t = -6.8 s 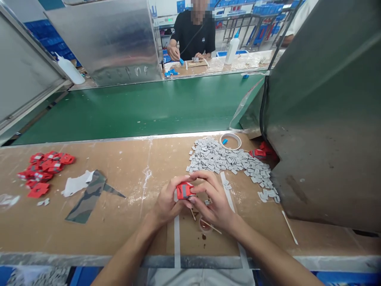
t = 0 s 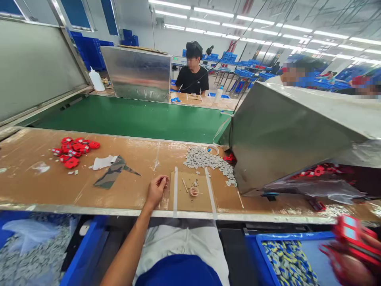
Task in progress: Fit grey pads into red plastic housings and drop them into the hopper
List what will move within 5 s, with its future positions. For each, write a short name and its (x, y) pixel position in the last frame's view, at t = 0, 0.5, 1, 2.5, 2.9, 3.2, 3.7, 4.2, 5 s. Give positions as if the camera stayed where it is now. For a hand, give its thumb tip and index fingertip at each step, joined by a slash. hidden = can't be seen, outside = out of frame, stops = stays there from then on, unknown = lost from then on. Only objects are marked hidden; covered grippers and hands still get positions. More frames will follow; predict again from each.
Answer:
wooden cotton swab: (198, 192) (198, 192) (198, 192) (198, 193) (198, 191) (198, 188) (198, 185) (201, 165) (198, 166)
left hand: (168, 179)/(169, 180) (148, 198)/(153, 200) (152, 174)/(154, 172) (192, 169)/(192, 166) (193, 169)/(191, 166) (193, 168)/(191, 166) (193, 168)/(192, 164) (193, 173)/(195, 170) (193, 173)/(194, 171)

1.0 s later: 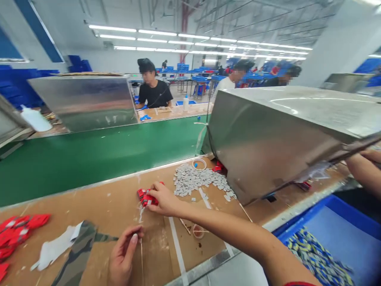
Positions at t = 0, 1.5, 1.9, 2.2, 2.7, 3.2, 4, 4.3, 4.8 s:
bunch of red plastic housings: (147, 197) (152, 191) stops
wooden cotton swab: (201, 231) (203, 232) (202, 230) (202, 228) (200, 224) (196, 194) (192, 196) (192, 196) (194, 210)
left hand: (138, 236)/(141, 226) (187, 201)/(185, 196) (187, 200)/(184, 196) (187, 199)/(185, 196) (188, 200)/(185, 194) (189, 204)/(190, 200) (189, 205)/(190, 201) (190, 204)/(190, 201) (189, 200)/(186, 197)
right hand: (147, 207)/(148, 201) (214, 241)/(209, 236) (198, 230)/(198, 237) (197, 221)/(198, 229) (199, 219)/(202, 222) (199, 191)/(200, 194) (194, 194)/(195, 198) (196, 193)/(197, 197) (197, 228)/(198, 234)

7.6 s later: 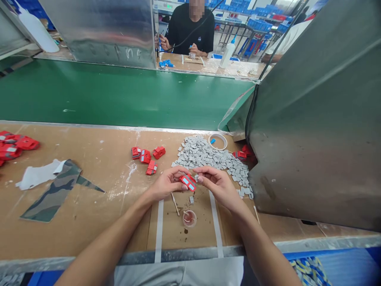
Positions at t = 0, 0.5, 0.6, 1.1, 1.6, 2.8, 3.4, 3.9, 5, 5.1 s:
red plastic housing: (188, 183) (188, 183) (187, 183) (188, 183) (186, 182) (186, 184) (189, 174) (189, 175) (187, 171) (185, 173)
left hand: (191, 188)/(189, 176) (191, 189)/(190, 177) (191, 189)/(190, 177) (190, 189)/(190, 177) (189, 189)/(190, 179) (184, 184)/(191, 183) (188, 183)/(189, 175) (184, 177)/(186, 177) (187, 178)/(188, 166) (186, 179)/(187, 168)
right hand: (197, 177)/(192, 173) (192, 179)/(192, 175) (192, 178)/(193, 178) (195, 178)/(194, 182) (195, 181)/(193, 188) (190, 180)/(191, 183) (189, 180)/(188, 168) (187, 180)/(186, 171) (190, 176)/(191, 168) (191, 176)/(190, 172)

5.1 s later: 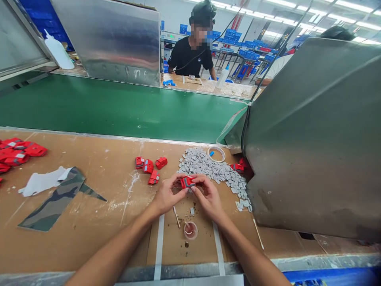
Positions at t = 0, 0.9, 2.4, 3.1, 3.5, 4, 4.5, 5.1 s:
red plastic housing: (154, 178) (154, 178) (172, 181) (182, 186) (183, 186) (181, 186) (182, 188) (184, 188)
wooden cotton swab: (188, 226) (188, 226) (188, 226) (190, 224) (197, 231) (206, 210) (190, 183) (193, 184)
left hand: (188, 189)/(189, 178) (189, 193)/(192, 183) (170, 185)/(175, 178) (184, 193)/(186, 184) (185, 193)/(187, 185) (184, 193)/(185, 187) (184, 192)/(182, 189) (183, 192)/(182, 189)
right hand: (193, 186)/(192, 183) (193, 189)/(195, 195) (316, 276)/(312, 274) (191, 224)/(188, 227) (198, 231)/(196, 234) (212, 205)/(211, 209) (195, 182)/(194, 184) (192, 182)/(191, 186)

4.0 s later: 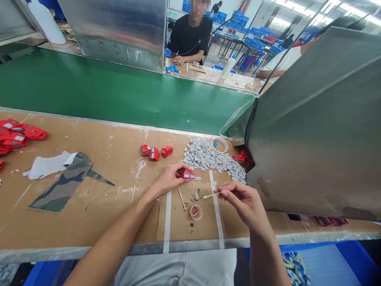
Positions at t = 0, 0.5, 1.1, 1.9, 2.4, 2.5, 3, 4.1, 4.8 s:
wooden cotton swab: (212, 195) (196, 171) (198, 171) (203, 212) stops
small grey pad: hidden hidden hidden hidden hidden hidden (199, 168) (198, 174) (195, 179)
left hand: (190, 179)/(190, 174) (189, 179)/(187, 176) (188, 179)/(186, 176) (189, 178)/(186, 175) (189, 177)/(188, 172) (190, 177)/(189, 171) (191, 175)/(190, 166) (196, 183)/(196, 173) (190, 182)/(194, 177)
right hand: (220, 189)/(217, 193) (202, 169)/(200, 171) (199, 170)/(197, 173) (208, 215)/(206, 217) (204, 170)/(202, 170) (203, 170)/(200, 171) (199, 168)/(200, 171) (198, 173)/(197, 176) (196, 178)/(192, 181)

